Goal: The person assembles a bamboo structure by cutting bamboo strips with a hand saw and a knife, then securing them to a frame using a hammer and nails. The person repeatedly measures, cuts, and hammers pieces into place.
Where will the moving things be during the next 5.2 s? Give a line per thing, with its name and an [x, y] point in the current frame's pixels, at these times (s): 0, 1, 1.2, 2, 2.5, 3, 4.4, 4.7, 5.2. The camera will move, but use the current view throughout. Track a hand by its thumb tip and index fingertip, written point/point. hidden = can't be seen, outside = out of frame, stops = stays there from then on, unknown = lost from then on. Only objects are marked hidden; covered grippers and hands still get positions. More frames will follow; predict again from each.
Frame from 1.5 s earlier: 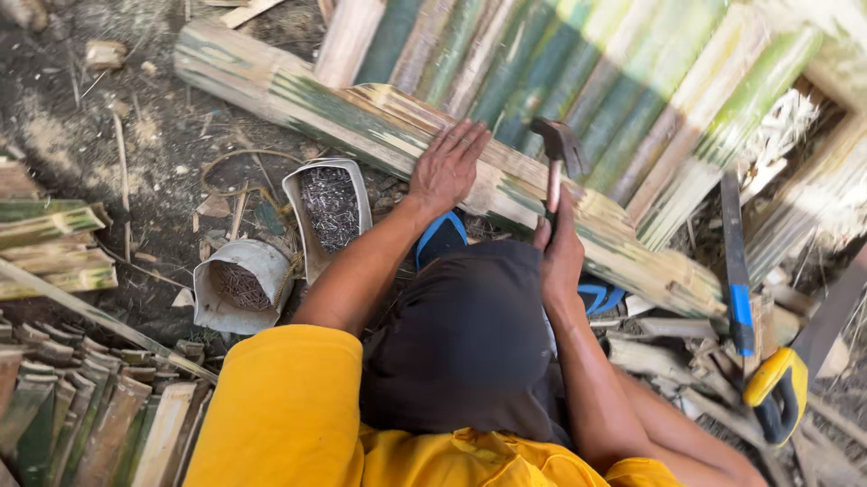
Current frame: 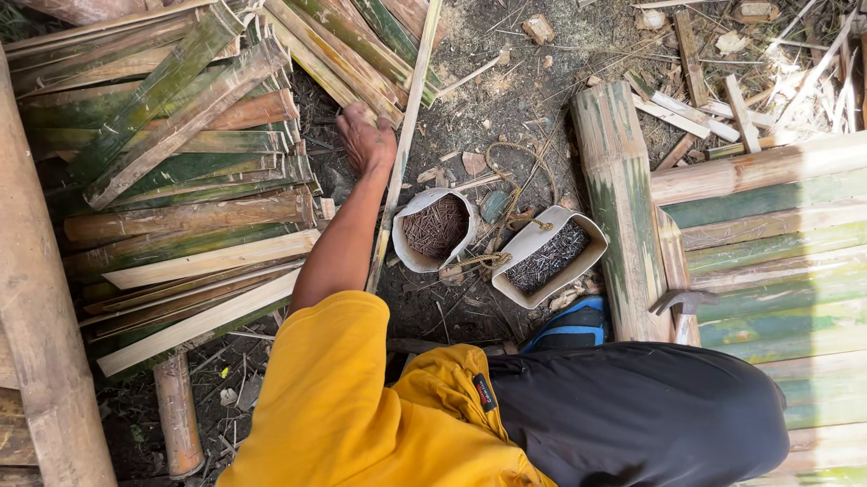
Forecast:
long split bamboo strip: [314, 57] outside outside outside outside outside outside outside outside
left hand: [379, 119]/[354, 105] [477, 72]/[466, 51] [635, 113]/[624, 100] [712, 323]/[733, 329] [850, 193]/[853, 209] outside [837, 306]/[864, 287] [839, 401]/[833, 388] [866, 175]/outside
right hand: [648, 277]/[661, 253] [680, 269]/[687, 253] [726, 295]/[730, 279] outside outside outside/[862, 435] outside outside outside

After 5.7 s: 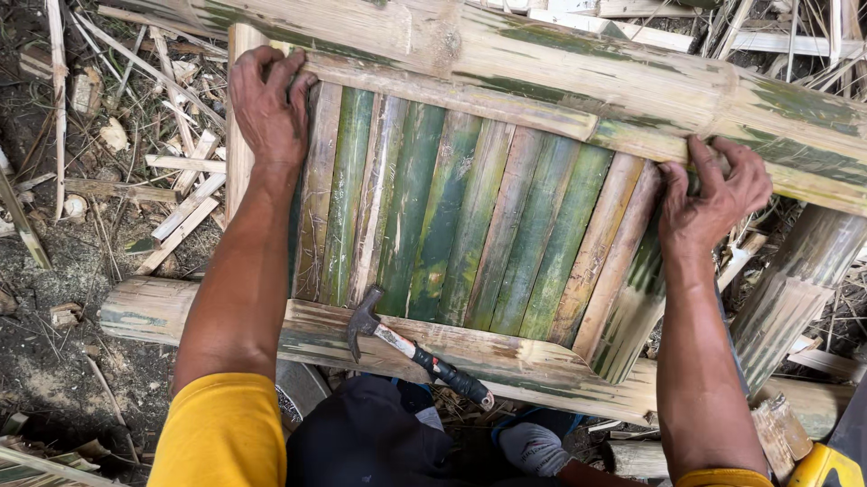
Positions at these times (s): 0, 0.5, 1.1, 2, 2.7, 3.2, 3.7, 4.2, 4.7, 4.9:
long split bamboo strip: [576, 126] [591, 129] [587, 125] [589, 147] [778, 450] [804, 422] [822, 444] [823, 438] [812, 428] [820, 442]
machete with blue handle: [745, 374] [745, 374] [745, 374] [745, 374] [765, 445] outside [766, 465] [749, 459] [745, 444] outside
left hand: [311, 72]/[299, 51] [310, 81]/[306, 60] [313, 91]/[305, 48] [453, 135]/[462, 102] [856, 436]/[825, 438] [837, 451]/[786, 439] [851, 486]/[802, 469] [844, 484]/[799, 467] [837, 468]/[792, 457] [846, 477]/[803, 461]
right hand: [661, 176]/[683, 155] [657, 167]/[681, 146] [657, 165]/[689, 142] [706, 244]/[733, 198] [708, 475]/[725, 469] outside [706, 482]/[715, 472] [693, 481]/[702, 475] [684, 465]/[687, 457] outside

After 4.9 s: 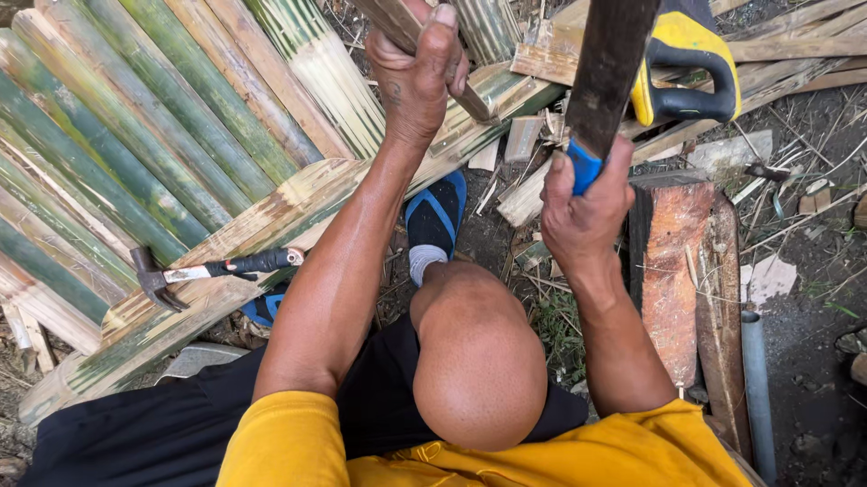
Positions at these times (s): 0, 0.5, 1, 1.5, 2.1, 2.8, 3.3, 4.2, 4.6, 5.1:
long split bamboo strip: [393, 16] [375, 24] [353, 21] [388, 30] [350, 9] [334, 12] [353, 60] [229, 72] [223, 68] [239, 63]
machete with blue handle: [603, 88] [597, 89] [571, 88] [546, 100] [496, 97] [496, 103] [497, 95] [518, 111] [494, 115] [496, 120]
left hand: [443, 21]/[446, 51] [431, 35]/[444, 53] [427, 27]/[428, 65] [445, 30]/[448, 59] [434, 32]/[425, 59] [423, 35]/[426, 65] [429, 96]/[429, 111] [313, 53]/[333, 83] [319, 56]/[333, 87] [334, 58]/[345, 87]
right hand: [565, 157]/[585, 143] [556, 156]/[565, 152] [548, 151]/[564, 138] [533, 169]/[542, 158] [513, 163]/[522, 154] [510, 172]/[517, 165] [502, 167]/[515, 156] [519, 177]/[528, 159] [501, 174]/[512, 163] [503, 183]/[512, 180]

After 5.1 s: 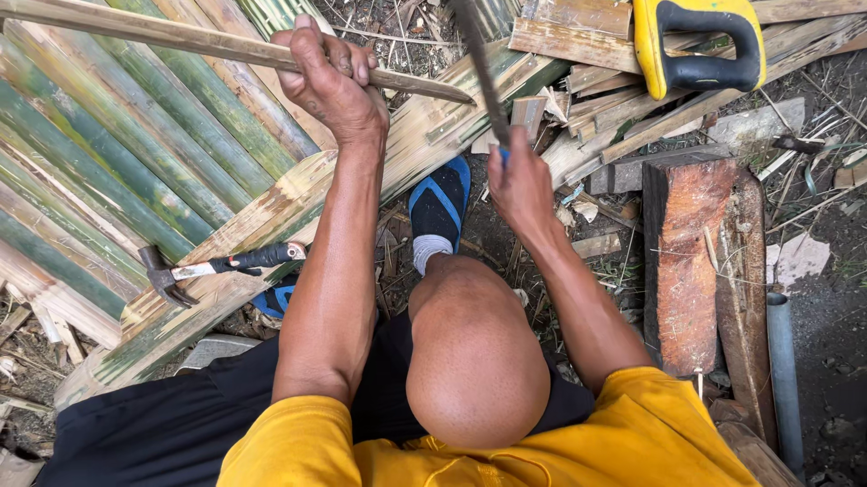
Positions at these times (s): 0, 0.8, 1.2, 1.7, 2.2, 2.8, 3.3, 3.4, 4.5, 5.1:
long split bamboo strip: [203, 41] [180, 145] [186, 136] [208, 210] [9, 81] [168, 54] [9, 13] [4, 5] outside hidden
machete with blue handle: [485, 81] [500, 54] [480, 63] [480, 66] [492, 41] [507, 27] [522, 15] stops
left hand: [300, 27]/[316, 57] [326, 80]/[331, 90] [324, 85]/[327, 92] [338, 124]/[340, 125] [132, 20]/[164, 41] [89, 111]/[46, 73] outside outside outside unknown
right hand: [497, 148]/[505, 144] [504, 121]/[512, 113] [497, 129]/[508, 125] [466, 128]/[460, 133] [481, 124]/[498, 105] outside outside outside outside outside

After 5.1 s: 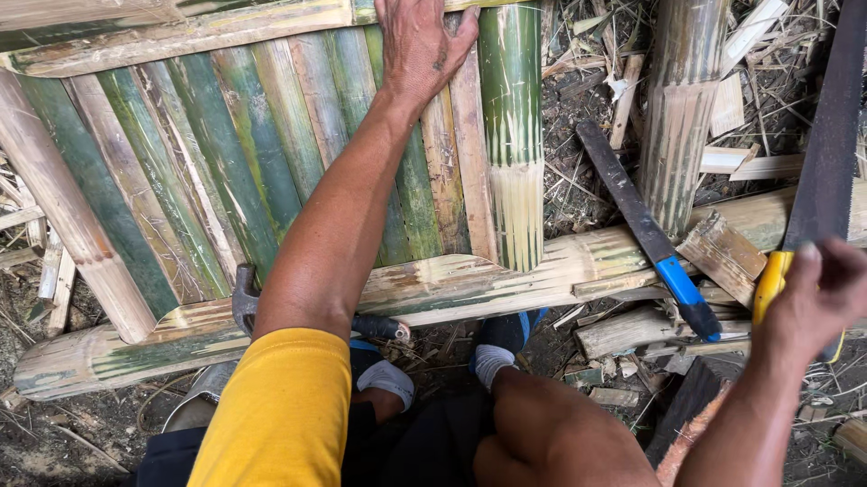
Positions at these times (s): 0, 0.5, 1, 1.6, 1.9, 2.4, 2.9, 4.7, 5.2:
long split bamboo strip: hidden hidden [345, 10] [35, 167] [45, 114] [51, 113] [52, 118] hidden hidden
hand saw with yellow and black handle: [822, 196] [820, 186] [827, 168] [842, 346] [412, 36] [238, 86] [260, 121] [266, 128] [302, 158]
right hand: [798, 261]/[819, 249] [744, 315]/[792, 323] [783, 317]/[796, 310] [723, 305]/[738, 292] [521, 261]/[534, 242] [313, 224]/[323, 213] [342, 249]/[340, 236] [383, 250]/[384, 241] [426, 285]/[431, 274]

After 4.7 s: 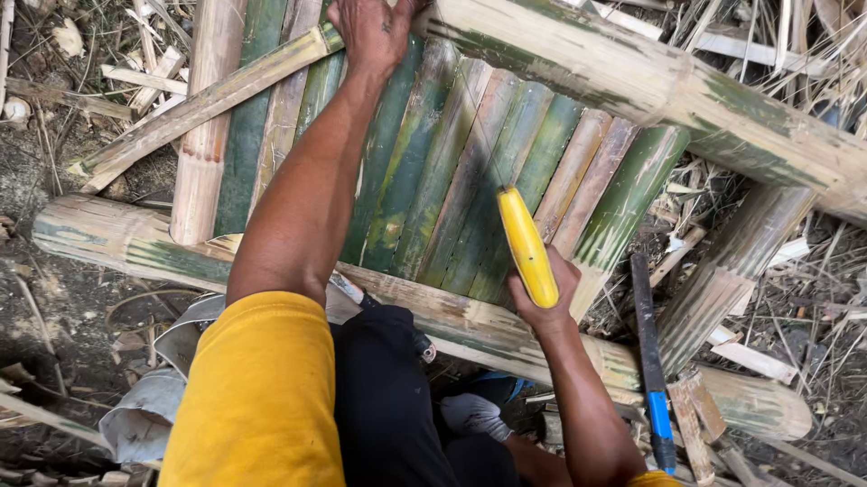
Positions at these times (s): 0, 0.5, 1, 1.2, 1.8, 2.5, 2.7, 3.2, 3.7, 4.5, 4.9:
long split bamboo strip: hidden hidden [20, 144] outside [509, 326] [460, 394] outside outside outside outside outside
machete with blue handle: [652, 363] [652, 363] [652, 363] [652, 363] [652, 363] [641, 342] [629, 341] [650, 395] [668, 404] [631, 376] [629, 374]
hand saw with yellow and black handle: [485, 146] [519, 185] [480, 204] [420, 189] [413, 185] stops
short bamboo offcut: hidden hidden hidden hidden [721, 395] [737, 413] stops
right hand: [523, 281]/[531, 275] [561, 326]/[566, 319] [525, 348]/[538, 338] [510, 324]/[509, 308] [690, 448]/[744, 444] [645, 406]/[676, 393] [621, 392]/[640, 380] [587, 437]/[611, 436] [584, 431]/[609, 432] [585, 418]/[590, 415] [589, 416]/[594, 414]

